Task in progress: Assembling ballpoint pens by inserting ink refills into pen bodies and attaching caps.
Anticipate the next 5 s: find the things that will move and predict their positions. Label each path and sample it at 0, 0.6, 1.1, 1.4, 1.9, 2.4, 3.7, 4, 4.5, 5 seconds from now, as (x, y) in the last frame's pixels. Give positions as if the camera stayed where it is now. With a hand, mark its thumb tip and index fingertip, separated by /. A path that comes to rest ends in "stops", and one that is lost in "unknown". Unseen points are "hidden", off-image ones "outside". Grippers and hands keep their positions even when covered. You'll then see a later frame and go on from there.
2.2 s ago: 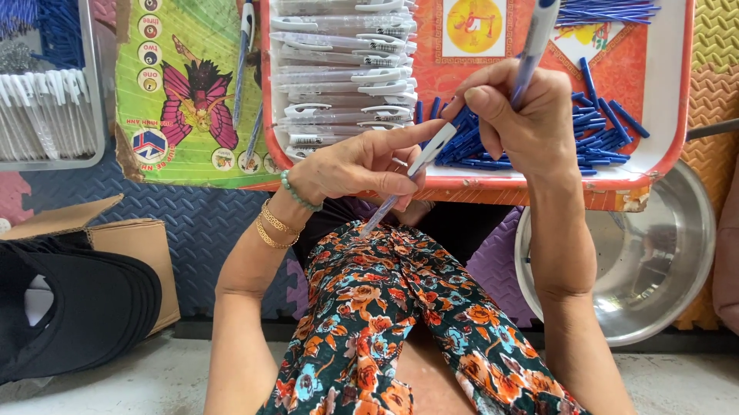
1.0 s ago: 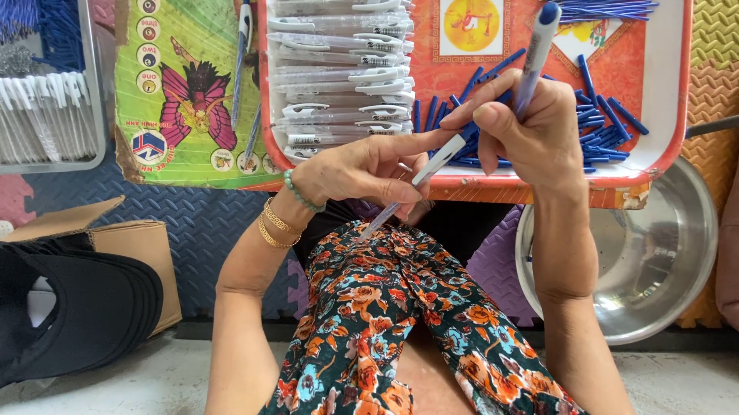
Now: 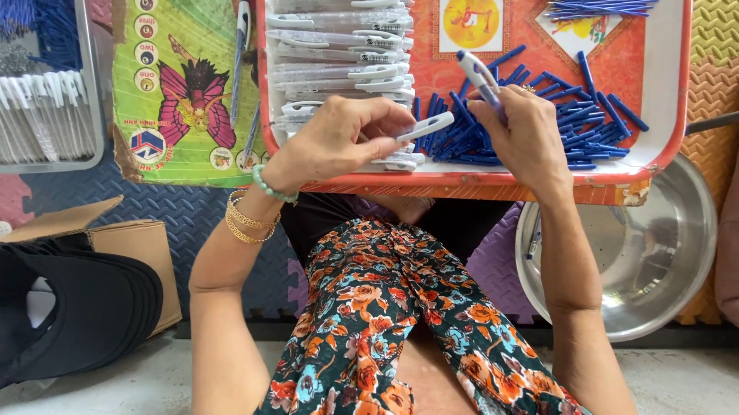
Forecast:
assembled white and blue pen: (483, 83) (512, 77) (528, 78) (538, 76) (541, 77) (562, 76) (583, 83) (589, 80) (683, 52) (669, 25)
clear pen barrel with white clip: (398, 137) (394, 97) (392, 86) (392, 85) (381, 93) (373, 92) (367, 97) (390, 97) (396, 49) (401, 4)
thin blue ink refill: hidden hidden (467, 98) (475, 94) (463, 101) (467, 102) (471, 105) (483, 104) (577, 39) (593, 19)
left hand: (402, 145)/(420, 118) (421, 80)/(421, 98) (402, 81)/(395, 91) (405, 81)/(402, 79) (377, 80)/(392, 83) (375, 80)/(395, 73) (374, 88)/(400, 78) (409, 78)/(421, 86) unknown
right hand: (472, 98)/(482, 111) (479, 92)/(447, 86) (479, 99)/(465, 98) (482, 105)/(468, 88) (477, 105)/(466, 101) (494, 100)/(484, 110) (513, 106)/(505, 113) (518, 103)/(509, 111) (629, 51)/(612, 66) (635, 30)/(625, 29)

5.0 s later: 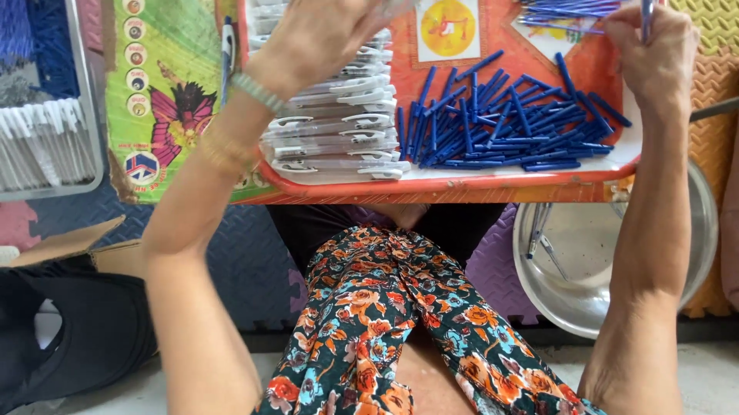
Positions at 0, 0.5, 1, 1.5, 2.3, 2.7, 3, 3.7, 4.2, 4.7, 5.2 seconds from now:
assembled white and blue pen: (647, 20) outside outside (678, 55) (539, 147) (530, 156) (528, 165) (519, 158) (511, 155) (506, 152) (501, 148)
clear pen barrel with white clip: (375, 17) (324, 59) (318, 85) stops
clear pen with white clip and blue button: (226, 63) (226, 63) (228, 61) (229, 60) (398, 152) (411, 162) (410, 159) (400, 171) (396, 171) (395, 173) (392, 174)
left hand: (377, 23)/(367, 23) (338, 74)/(352, 54) (239, 42)/(239, 10) (224, 61)/(216, 67) (391, 162)/(396, 114) (413, 163)/(423, 125) (416, 166)/(425, 127) (412, 172)/(422, 135) (409, 168)/(419, 131) (408, 171)/(417, 133) (406, 173)/(414, 134)
right hand: (613, 26)/(604, 25) (592, 17)/(593, 14) (616, 5)/(609, 29) (624, 57)/(583, 77) (461, 149)/(472, 144) (439, 144)/(458, 144) (439, 146)/(458, 149) (432, 144)/(448, 145) (424, 143)/(439, 144) stops

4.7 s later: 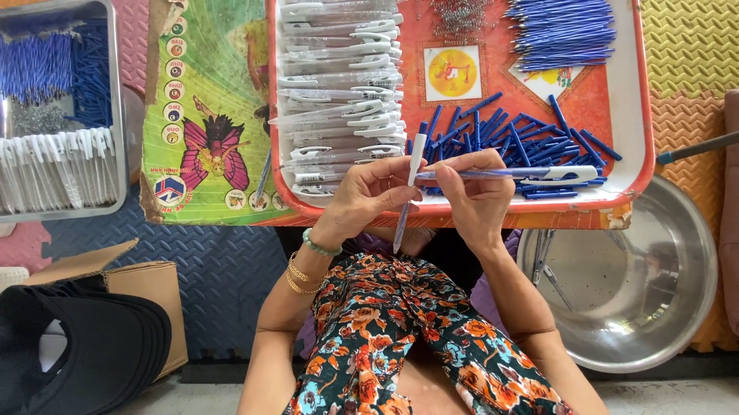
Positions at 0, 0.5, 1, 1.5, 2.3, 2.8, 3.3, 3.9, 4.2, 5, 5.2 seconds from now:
assembled white and blue pen: (510, 174) (505, 170) (517, 186) (581, 140) (524, 123) (509, 133) (499, 132) (505, 129) (502, 133) (507, 128) (507, 126)
clear pen with white clip and blue button: (410, 188) (408, 190) (416, 173) (424, 185) (425, 187) (418, 190) (419, 194) stops
left hand: (419, 191)/(426, 156) (416, 193)/(424, 157) (420, 179)/(421, 143) (429, 186)/(441, 147) (429, 196)/(449, 161) (426, 199)/(446, 159) (424, 208)/(442, 169) stops
right hand: (434, 163)/(447, 165) (434, 165)/(445, 166) (433, 158)/(449, 163) (500, 128)/(478, 136) (464, 152)/(458, 150) (460, 163)/(452, 161) (459, 160)/(453, 162) (460, 160)/(457, 156) (457, 162)/(458, 155) (461, 158)/(457, 149) (462, 158)/(459, 155)

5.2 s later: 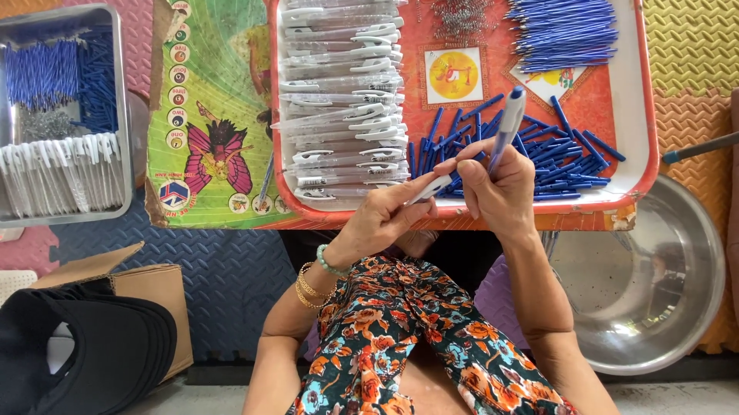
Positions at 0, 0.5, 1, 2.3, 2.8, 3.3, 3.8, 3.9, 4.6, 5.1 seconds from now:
assembled white and blue pen: (507, 129) (495, 133) (495, 131) (537, 115) (597, 89) (475, 113) (491, 115) (477, 118) (480, 122) (485, 126)
clear pen with white clip and blue button: (416, 199) (413, 201) (408, 202) (418, 196) (409, 209) (395, 178) (411, 154) (398, 156) (376, 165) (390, 196)
blue plastic pen plunger: hidden hidden hidden (484, 150) (514, 137) hidden hidden hidden hidden hidden
left hand: (429, 208)/(443, 169) (428, 209)/(444, 166) (425, 208)/(440, 166) (422, 205)/(442, 170) (414, 202)/(438, 171) (394, 182)/(412, 168) (408, 157)/(432, 156) (404, 156)/(428, 159) (408, 175)/(439, 155) (403, 188)/(426, 162)
right hand: (463, 161)/(459, 158) (456, 164)/(457, 162) (455, 162)/(456, 161) (470, 155)/(476, 156) (535, 117)/(531, 118) (470, 141)/(472, 137) (464, 144)/(437, 135) (453, 142)/(425, 139) (441, 158)/(436, 153) (448, 155)/(439, 155)

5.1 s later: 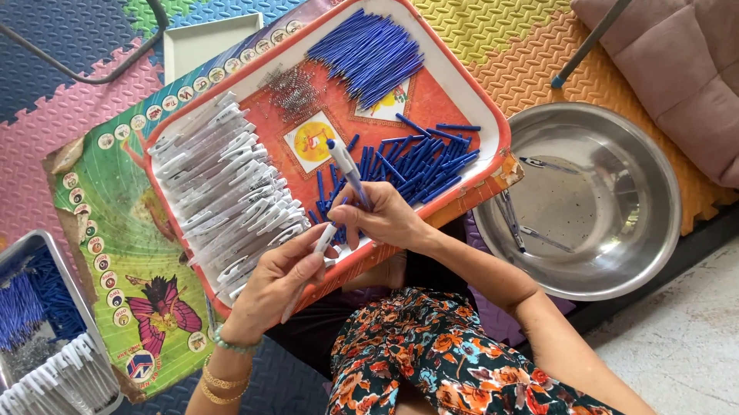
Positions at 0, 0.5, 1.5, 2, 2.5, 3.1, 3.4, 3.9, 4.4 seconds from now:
assembled white and blue pen: (349, 173) (344, 177) (345, 182) (367, 130) (425, 47) (347, 126) (337, 132) (341, 115) (351, 98)
clear pen with white clip and blue button: (309, 267) (329, 288) (331, 303) (316, 307) (290, 270) (262, 159) (227, 158) (191, 174) hidden
thin blue ink refill: hidden (337, 226) (340, 236) (347, 207) (385, 80) hidden hidden hidden hidden
left hand: (315, 256)/(325, 223) (333, 277)/(333, 229) (336, 286)/(340, 241) (326, 281)/(336, 238) (305, 243)/(321, 202) (295, 154)/(293, 149) (280, 142)/(278, 154) (241, 157)/(249, 148) unknown
right hand: (333, 211)/(329, 213) (332, 217)/(324, 216) (335, 218)/(338, 220) (359, 166)/(360, 175) (399, 45)/(396, 51) (326, 129)/(312, 141) (315, 140)/(301, 147) (320, 118)/(326, 131) (331, 117)/(328, 118)

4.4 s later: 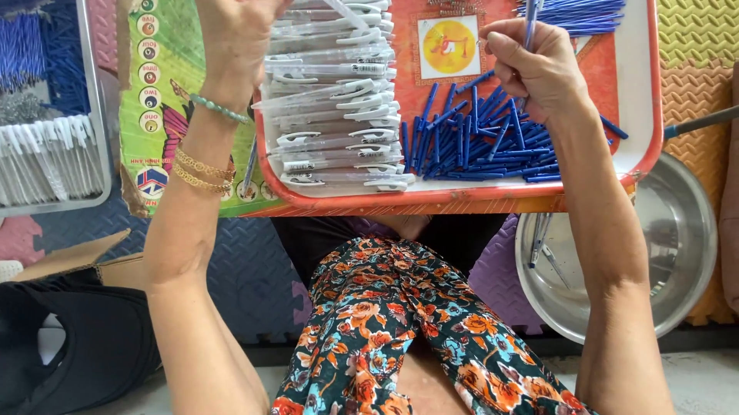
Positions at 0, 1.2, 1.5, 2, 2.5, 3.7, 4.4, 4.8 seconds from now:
assembled white and blue pen: (530, 29) (420, 27) (388, 21) (458, 64) (523, 82) (488, 134) (478, 177) (493, 174)
clear pen with white clip and blue button: hidden (310, 37) (322, 45) (319, 69) stops
clear pen with white clip and blue button: (251, 165) hidden hidden hidden (203, 108) (363, 142) (370, 141) (381, 143)
right hand: (492, 38)/(484, 37) (402, 44)/(398, 28) (374, 39)/(369, 12) (436, 91)/(427, 74) (499, 82)/(469, 105) (398, 124)/(414, 123) (390, 137)/(403, 145) (422, 145)/(427, 149)

